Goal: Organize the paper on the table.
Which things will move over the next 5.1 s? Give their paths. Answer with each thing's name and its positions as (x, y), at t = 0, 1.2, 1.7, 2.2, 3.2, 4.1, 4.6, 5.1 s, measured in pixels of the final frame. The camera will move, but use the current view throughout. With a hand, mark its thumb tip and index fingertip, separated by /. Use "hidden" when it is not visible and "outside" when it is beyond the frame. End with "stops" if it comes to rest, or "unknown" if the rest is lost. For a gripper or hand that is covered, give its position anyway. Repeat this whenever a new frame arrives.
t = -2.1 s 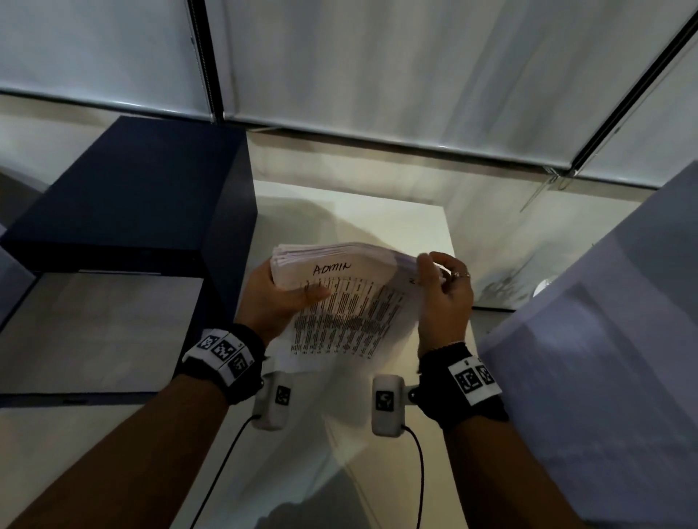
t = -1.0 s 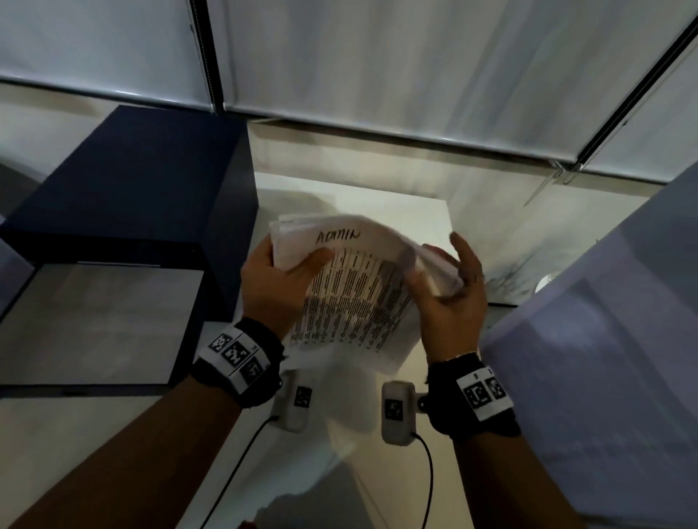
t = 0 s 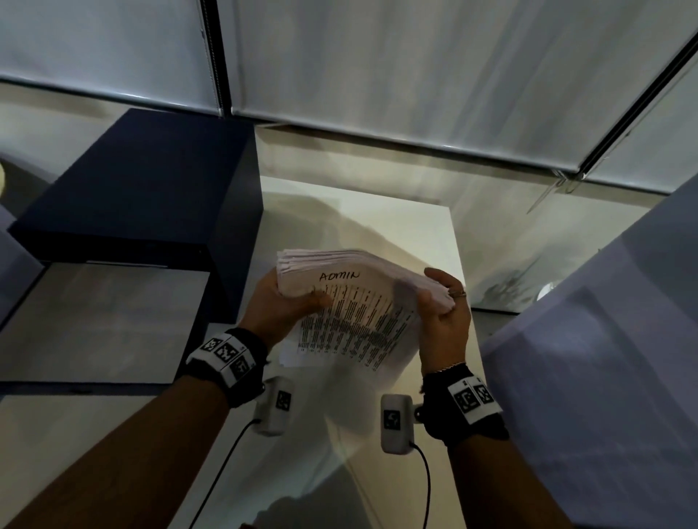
left hand: (329, 300)/(318, 267) (285, 242)/(295, 239) (325, 276)/(304, 240) (328, 314)/(324, 291) (334, 311)/(321, 287) (331, 302)/(327, 289) (332, 323)/(329, 292) (331, 318)/(326, 285)
right hand: (428, 287)/(428, 273) (386, 302)/(419, 272) (393, 297)/(406, 284) (386, 324)/(412, 292) (424, 286)/(432, 281) (386, 324)/(400, 313) (372, 338)/(400, 318) (361, 347)/(394, 322)

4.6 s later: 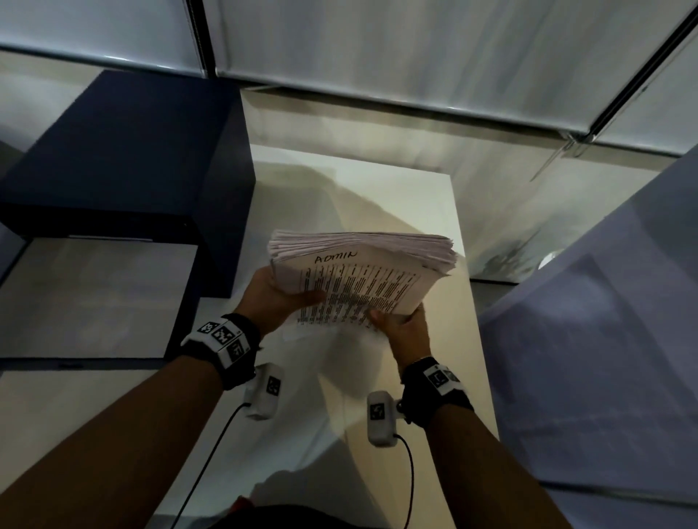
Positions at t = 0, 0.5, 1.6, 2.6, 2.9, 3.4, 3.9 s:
stack of printed papers marked ADMIN: (353, 284) (352, 279) (342, 272) (353, 269) (354, 270) (356, 264) (349, 242)
left hand: (324, 296)/(320, 264) (322, 290)/(317, 257) (268, 217)/(282, 188) (320, 255)/(298, 227) (316, 264)/(293, 227) (366, 249)/(373, 196) (282, 199)/(282, 181)
right hand: (366, 310)/(396, 290) (356, 320)/(390, 294) (382, 271)/(398, 250) (383, 279)/(404, 253) (383, 276)/(404, 250) (381, 257)/(387, 253) (432, 269)/(475, 255)

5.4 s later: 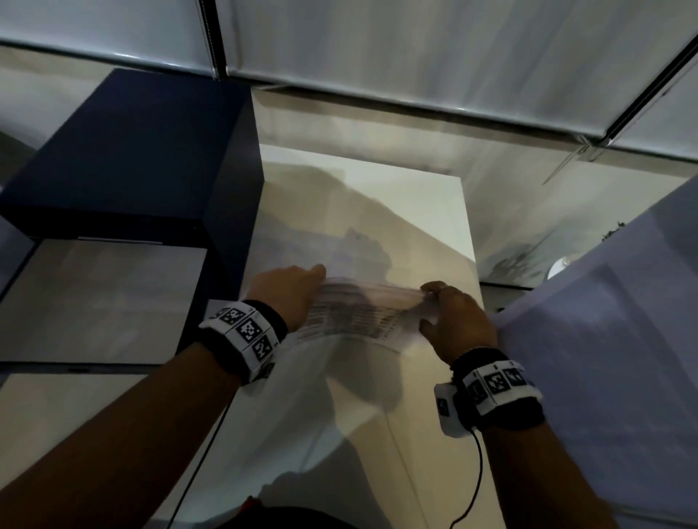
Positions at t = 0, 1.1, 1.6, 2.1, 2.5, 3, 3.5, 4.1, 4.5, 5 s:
stack of printed papers marked ADMIN: (354, 310) (359, 314) (360, 317) (366, 313) (378, 305) (364, 306) (362, 289) stops
left hand: (309, 292)/(315, 282) (328, 310)/(330, 289) (329, 301)/(322, 282) (349, 300)/(341, 283) (357, 307)/(348, 295) (330, 284)/(327, 280) (332, 280)/(311, 256) (302, 214)/(312, 208) (338, 255)/(322, 224) (327, 244)/(303, 211)
right hand: (421, 319)/(422, 292) (384, 322)/(403, 269) (394, 309)/(399, 291) (385, 311)/(391, 267) (393, 317)/(419, 266) (409, 294)/(442, 283) (400, 288)/(417, 270) (448, 252)/(440, 240) (402, 282)/(418, 260) (399, 286)/(417, 263)

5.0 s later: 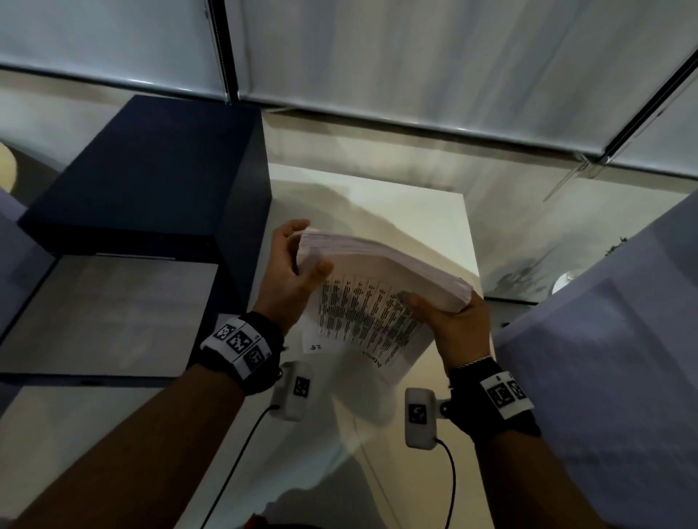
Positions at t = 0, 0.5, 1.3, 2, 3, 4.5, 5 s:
stack of printed papers marked ADMIN: (371, 302) (378, 313) (385, 285) (369, 323) (387, 294) (358, 309) (365, 307)
left hand: (337, 260)/(313, 228) (394, 300)/(409, 223) (319, 266)/(314, 250) (322, 308)/(317, 272) (347, 281)/(342, 271) (322, 245)/(314, 237) (332, 293)/(334, 273)
right hand: (405, 301)/(422, 278) (394, 312)/(399, 307) (442, 303)/(458, 295) (427, 321)/(451, 298) (416, 310)/(443, 289) (420, 269)/(423, 255) (392, 313)/(413, 291)

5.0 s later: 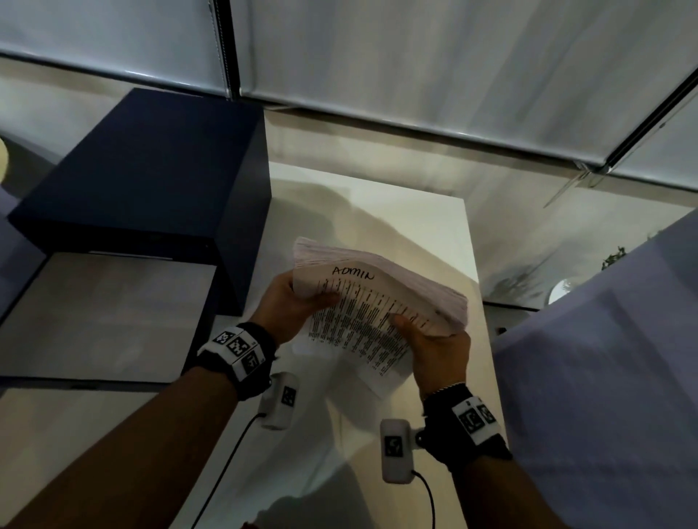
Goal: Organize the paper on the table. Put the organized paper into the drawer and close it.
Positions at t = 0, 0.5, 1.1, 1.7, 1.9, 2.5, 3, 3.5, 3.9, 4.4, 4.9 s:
stack of printed papers marked ADMIN: (366, 314) (359, 324) (334, 385) (328, 382) (341, 358) (193, 387) (98, 387) (102, 319) (120, 290) stops
left hand: (333, 300)/(335, 279) (332, 300)/(325, 293) (293, 347)/(283, 345) (279, 361)/(277, 356) (286, 340)/(290, 332) (105, 377)/(122, 375) (25, 348)/(28, 350) (51, 266)/(54, 285) (59, 302)/(57, 306) (85, 319)/(69, 266) (60, 350)/(94, 278)
right hand: (394, 322)/(416, 300) (383, 333)/(400, 322) (370, 365)/(396, 358) (369, 373)/(380, 372) (388, 353)/(396, 351) (257, 351)/(257, 352) (169, 374)/(163, 399) (163, 337)/(153, 347) (163, 302)/(179, 314) (132, 317)/(174, 297) (144, 355)/(147, 316)

